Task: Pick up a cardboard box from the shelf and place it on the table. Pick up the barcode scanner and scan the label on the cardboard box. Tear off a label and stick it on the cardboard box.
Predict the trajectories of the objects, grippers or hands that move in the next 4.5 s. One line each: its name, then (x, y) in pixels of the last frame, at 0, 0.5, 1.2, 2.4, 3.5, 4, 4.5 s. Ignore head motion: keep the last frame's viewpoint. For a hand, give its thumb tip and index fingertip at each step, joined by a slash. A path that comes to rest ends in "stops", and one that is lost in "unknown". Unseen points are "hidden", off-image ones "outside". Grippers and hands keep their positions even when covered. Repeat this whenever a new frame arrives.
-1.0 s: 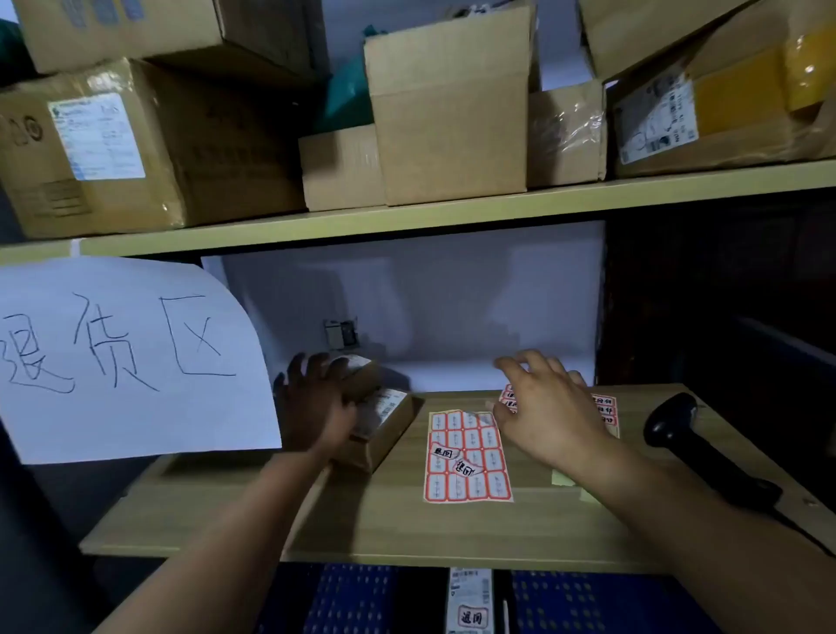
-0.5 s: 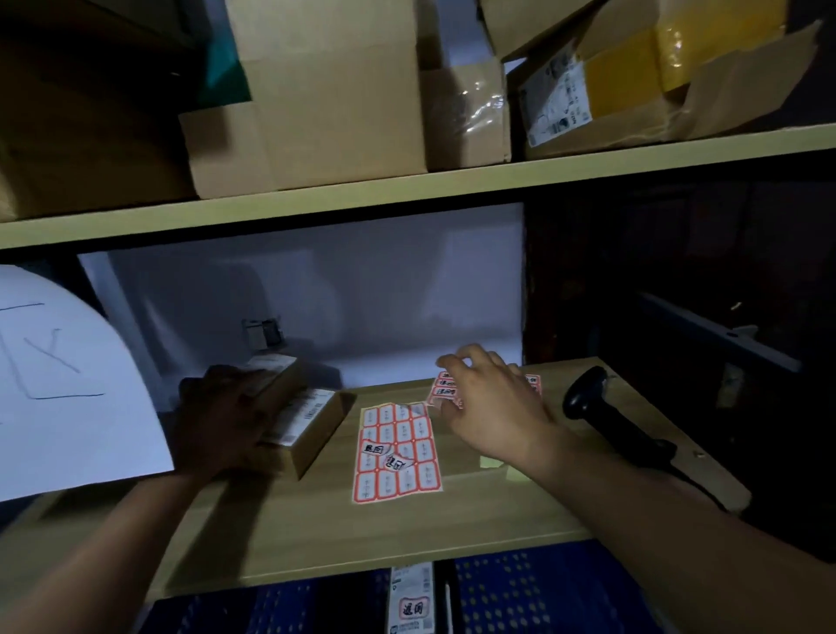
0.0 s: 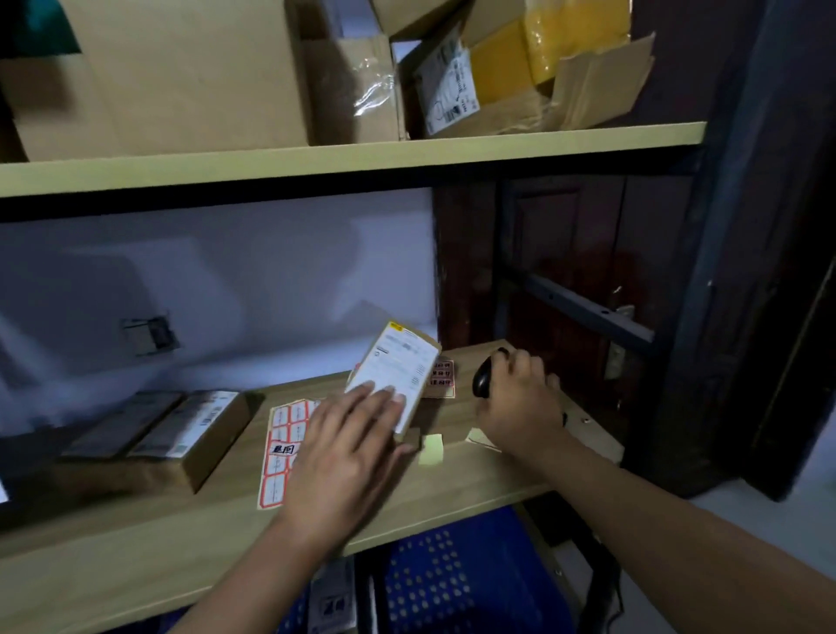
small cardboard box with white and yellow shipping label: (392, 376) (365, 360) (319, 353) (315, 360) (336, 387) (208, 411) (236, 427)
black handheld barcode scanner: (503, 383) (492, 368) (394, 352) (411, 361) (465, 395) (481, 410) (481, 410)
red-bordered sticker with handwritten characters: (303, 461) (303, 461) (303, 461) (303, 461) (303, 461) (303, 461) (288, 450)
left hand: (405, 445)/(394, 399) (380, 423)/(369, 383) (326, 424)/(327, 378) (320, 424)/(326, 383) (357, 444)/(337, 404) (245, 467)/(210, 429) (271, 488)/(240, 449)
right hand: (485, 406)/(501, 372) (475, 365)/(478, 372) (394, 309)/(371, 345) (394, 327)/(392, 359) (458, 417)/(462, 380) (394, 421)/(397, 397) (314, 452)/(311, 456)

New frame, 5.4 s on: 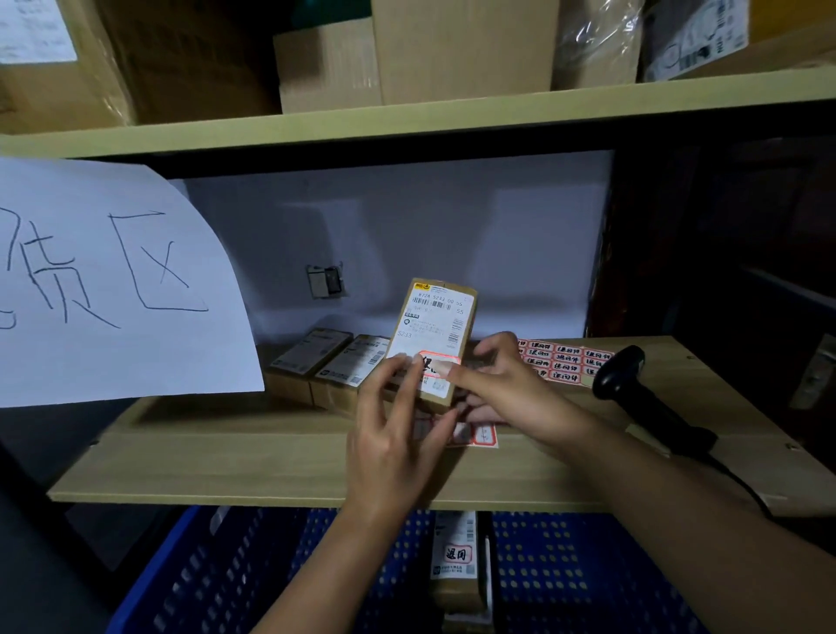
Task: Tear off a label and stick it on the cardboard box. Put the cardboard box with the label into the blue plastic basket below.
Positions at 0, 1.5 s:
small cardboard box with white and yellow shipping label: (430, 340) (467, 590)
red-bordered sticker with handwritten characters: (438, 370) (484, 598)
left hand: (448, 405)/(412, 362) outside/(475, 590)
right hand: (438, 369)/(469, 357) outside/(465, 586)

